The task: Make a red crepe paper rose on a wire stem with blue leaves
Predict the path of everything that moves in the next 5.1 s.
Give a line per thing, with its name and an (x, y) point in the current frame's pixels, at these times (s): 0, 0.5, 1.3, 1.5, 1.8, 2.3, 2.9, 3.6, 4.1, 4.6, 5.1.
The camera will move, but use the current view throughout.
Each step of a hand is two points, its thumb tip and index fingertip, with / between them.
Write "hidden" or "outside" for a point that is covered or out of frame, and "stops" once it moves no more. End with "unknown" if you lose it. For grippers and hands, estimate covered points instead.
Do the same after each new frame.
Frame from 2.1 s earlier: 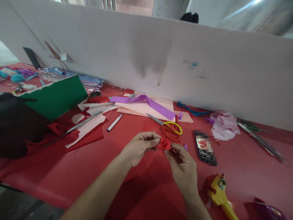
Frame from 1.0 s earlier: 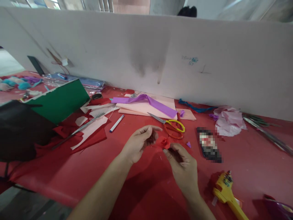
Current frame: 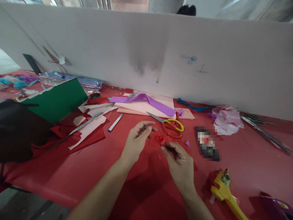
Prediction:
red crepe paper rose on wire stem: (160, 140) (166, 138) (162, 140) (163, 139) (165, 139) (166, 137) (163, 138) (161, 142) (165, 140) (162, 138) (162, 134)
left hand: (153, 128)/(156, 127) (162, 137)/(162, 141) (159, 135)/(161, 139) (160, 135)/(160, 137) (163, 141)/(164, 140) (165, 146)/(168, 143) (165, 145)/(165, 143) (166, 148)/(164, 147) (165, 149)/(166, 147) (165, 143)/(163, 143) (166, 143)/(164, 144)
right hand: (163, 147)/(163, 145) (165, 146)/(166, 142) (163, 147)/(163, 144) (163, 147)/(163, 145) (165, 147)/(164, 143) (166, 146)/(170, 145) (163, 147)/(164, 145) (160, 151)/(164, 149) (164, 150)/(167, 148) (160, 148)/(160, 147) (163, 146)/(162, 145)

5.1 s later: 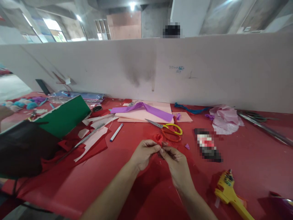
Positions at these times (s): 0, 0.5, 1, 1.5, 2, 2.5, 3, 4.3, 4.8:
red crepe paper rose on wire stem: (158, 139) (156, 140) (141, 126) (128, 125) (118, 127) (121, 126) (129, 126) (163, 146) (166, 151)
scissors with yellow and red handles: (167, 128) (167, 128) (167, 128) (163, 127) (164, 124) (159, 142) (160, 143) (167, 127) (167, 127)
left hand: (162, 147)/(161, 148) (159, 145)/(158, 145) (145, 131)/(145, 132) (132, 128)/(131, 128) (119, 127)/(117, 127) (123, 127)/(121, 126) (132, 128)/(131, 127) (164, 151)/(166, 154) (166, 154)/(167, 157)
right hand: (160, 150)/(160, 150) (157, 152)/(155, 150) (166, 145)/(163, 146) (173, 134)/(168, 125) (164, 131)/(168, 116) (158, 145)/(157, 140) (153, 144)/(155, 139) (170, 147)/(164, 145) (175, 150)/(173, 154)

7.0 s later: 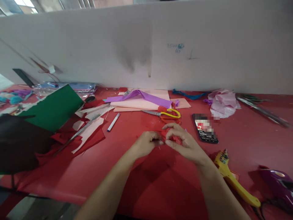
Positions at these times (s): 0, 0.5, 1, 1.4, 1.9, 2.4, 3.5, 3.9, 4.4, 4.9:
red crepe paper rose on wire stem: (165, 135) (156, 127) (149, 116) (145, 115) (151, 117) (153, 120) (156, 124) stops
left hand: (163, 143)/(164, 146) (156, 130)/(154, 135) (151, 123)/(151, 124) (148, 123)/(145, 122) (153, 125)/(149, 124) (156, 128)/(151, 127) (160, 131)/(157, 128) stops
right hand: (166, 140)/(168, 144) (195, 122)/(193, 125) (177, 125)/(176, 127) (163, 129)/(165, 131) (169, 124)/(173, 122) (164, 129)/(167, 128) (162, 132)/(166, 129) (164, 130)/(166, 128) (166, 130)/(167, 128) (167, 128)/(166, 125)

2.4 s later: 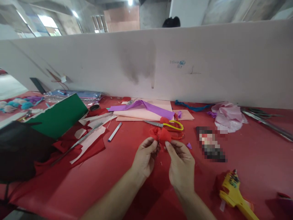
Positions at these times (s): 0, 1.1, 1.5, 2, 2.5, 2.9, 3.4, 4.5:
red crepe paper rose on wire stem: (155, 133) (158, 137) (157, 137) (158, 136) (157, 138) (157, 137) (159, 139) (169, 137)
red crepe paper petal: (164, 136) (165, 141) (168, 140) (170, 140) (169, 139) (169, 138) (168, 139) (174, 140)
left hand: (158, 142)/(153, 140) (162, 145)/(159, 142) (162, 145)/(157, 143) (162, 145)/(158, 142) (162, 145)/(159, 142) (162, 145)/(159, 142) (162, 147)/(159, 144) (165, 149)/(164, 140)
right hand: (167, 143)/(170, 142) (164, 147)/(168, 143) (166, 145)/(169, 143) (169, 145)/(170, 142) (169, 143)/(168, 139) (167, 143)/(165, 139) (165, 146)/(164, 143) (166, 145)/(169, 142)

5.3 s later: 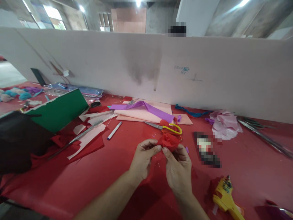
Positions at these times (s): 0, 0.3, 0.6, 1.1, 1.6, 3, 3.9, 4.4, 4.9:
red crepe paper rose on wire stem: (167, 142) (168, 141) (168, 142) (166, 142) (164, 143) (163, 153) (157, 147) (159, 152) (164, 158)
red crepe paper petal: (172, 142) (173, 143) (173, 143) (171, 145) (170, 146) (173, 153) (167, 149) (169, 152) (174, 157)
left hand: (162, 147)/(158, 144) (162, 147)/(160, 146) (163, 148)/(161, 145) (162, 151)/(159, 146) (163, 152)/(165, 147) (164, 157)/(168, 150) (162, 152)/(159, 146) (162, 154)/(161, 151) (163, 156)/(162, 155)
right hand: (165, 148)/(169, 144) (166, 149)/(172, 143) (166, 149)/(172, 142) (166, 151)/(173, 140) (164, 151)/(172, 141) (177, 147)/(173, 148) (162, 154)/(163, 155) (170, 156)/(166, 149) (176, 149)/(172, 149)

